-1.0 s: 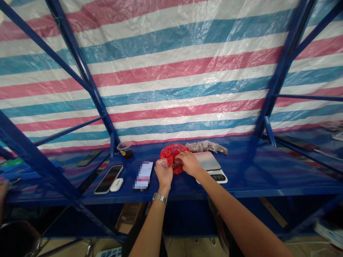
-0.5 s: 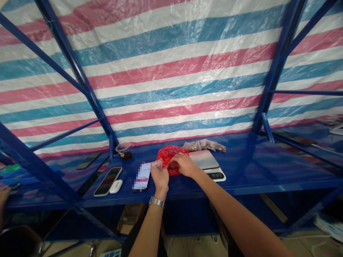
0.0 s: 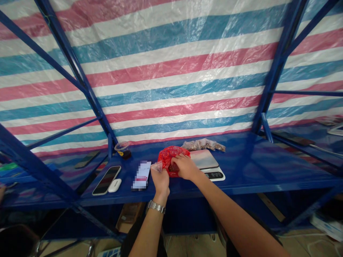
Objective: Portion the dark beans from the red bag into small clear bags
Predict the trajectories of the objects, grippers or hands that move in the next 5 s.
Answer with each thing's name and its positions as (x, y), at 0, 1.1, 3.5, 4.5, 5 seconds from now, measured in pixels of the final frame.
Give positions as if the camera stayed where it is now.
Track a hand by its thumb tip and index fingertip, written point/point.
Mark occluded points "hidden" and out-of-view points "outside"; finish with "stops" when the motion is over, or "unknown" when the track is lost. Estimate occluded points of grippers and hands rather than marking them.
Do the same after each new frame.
small clear zip bag: (157, 167) (162, 163) (165, 169) (164, 163) (169, 163)
small clear measuring cup: (174, 166) (180, 156) (178, 164) (176, 155) (171, 160)
left hand: (168, 168)/(166, 165) (167, 162)/(164, 161) (172, 165)/(171, 169) (169, 162)/(166, 162) (174, 162)/(172, 161)
right hand: (177, 171)/(173, 166) (182, 161)/(177, 155) (183, 166)/(175, 162) (179, 158)/(176, 156) (176, 160)/(167, 161)

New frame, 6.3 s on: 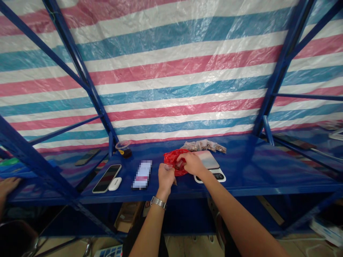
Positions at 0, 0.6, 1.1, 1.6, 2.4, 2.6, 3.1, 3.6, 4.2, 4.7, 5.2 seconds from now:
small clear zip bag: (169, 171) (168, 170) (169, 168) (170, 166) (168, 171) (167, 172) (165, 172) (165, 170) (169, 170) (171, 177) (165, 165)
small clear measuring cup: (180, 163) (179, 163) (179, 157) (172, 162) (180, 162) (180, 161) (178, 169) (181, 162) (181, 166) (181, 164) (181, 159)
right hand: (187, 165)/(177, 161) (185, 166)/(176, 163) (184, 159)/(177, 158) (178, 163)/(168, 160) (187, 163)/(177, 160) (187, 163)/(176, 161) (185, 170)/(175, 168) (187, 165)/(180, 159) (188, 167)/(179, 163) (187, 166)/(179, 162) (185, 161)/(180, 159)

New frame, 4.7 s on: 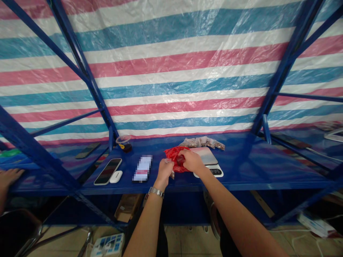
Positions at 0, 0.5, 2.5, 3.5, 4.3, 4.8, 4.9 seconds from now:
small clear zip bag: (171, 171) (165, 160) (167, 160) (168, 164) (170, 167) stops
left hand: (175, 164)/(174, 165) (172, 160)/(168, 160) (173, 160)/(169, 159) (173, 164)/(170, 161) stops

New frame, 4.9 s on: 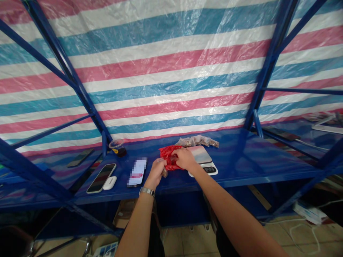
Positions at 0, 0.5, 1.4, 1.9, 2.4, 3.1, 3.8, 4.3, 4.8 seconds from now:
small clear zip bag: (165, 171) (162, 161) (163, 162) (160, 163) (158, 161) (156, 158) (160, 159) (155, 158) (175, 156)
small clear measuring cup: (174, 158) (174, 152) (166, 152) (168, 153) (169, 153) (168, 149) (164, 149) (169, 160) (169, 160)
left hand: (168, 163)/(166, 164) (166, 164)/(164, 161) (167, 164)/(164, 161) (166, 159)/(162, 158) (164, 158)/(160, 157) (163, 157)/(158, 157) (165, 159)/(162, 158) (161, 154)/(157, 154) (179, 162)/(168, 150)
right hand: (178, 159)/(172, 156) (178, 154)/(173, 151) (172, 152)/(166, 150) (174, 155)/(168, 151) (174, 155)/(167, 151) (173, 152)/(168, 147) (172, 151)/(164, 147) (172, 154)/(169, 151) (182, 148)/(180, 149)

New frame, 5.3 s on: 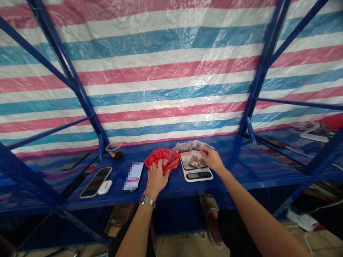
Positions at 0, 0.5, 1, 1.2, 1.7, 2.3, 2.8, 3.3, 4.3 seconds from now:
small clear zip bag: (195, 160) (195, 159) (195, 159) (195, 159) (191, 156) (173, 158) (195, 149) (228, 142) (175, 156)
small clear measuring cup: (165, 163) hidden hidden hidden hidden hidden (164, 160) (214, 158) (217, 165)
left hand: (168, 169)/(163, 160) (166, 161)/(163, 157) (166, 163)/(170, 158) (166, 164)/(170, 159) (172, 160)/(172, 156) (168, 156)/(172, 153) (166, 160)/(162, 159) (215, 163)/(215, 156) (171, 166)/(173, 165)
right hand: (201, 151)/(198, 150) (205, 145)/(201, 145) (203, 152)/(202, 154) (202, 152)/(201, 155) (194, 149)/(193, 152) (174, 154)/(173, 154) (196, 145)/(196, 147) (232, 140)/(231, 142) (173, 151)/(176, 154)

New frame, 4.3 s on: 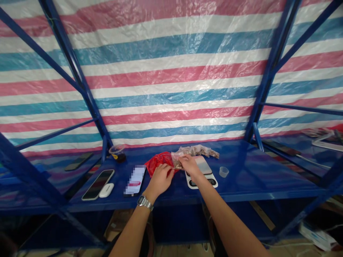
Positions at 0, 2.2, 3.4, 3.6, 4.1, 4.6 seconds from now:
red plastic bag of beans: (159, 163) (165, 171) (167, 173) (167, 175) stops
small clear zip bag: (178, 161) (173, 161) (168, 169) (167, 169) (167, 166) (168, 164)
left hand: (174, 171)/(176, 171) (161, 167)/(158, 159) (162, 171)/(164, 167) (160, 172)/(161, 166) (165, 169)/(166, 163) (165, 166)/(169, 163)
right hand: (176, 156)/(179, 159) (174, 161)/(173, 155) (174, 163)/(162, 162) (174, 163)/(162, 159) (172, 162)/(163, 155) (173, 163)/(169, 154)

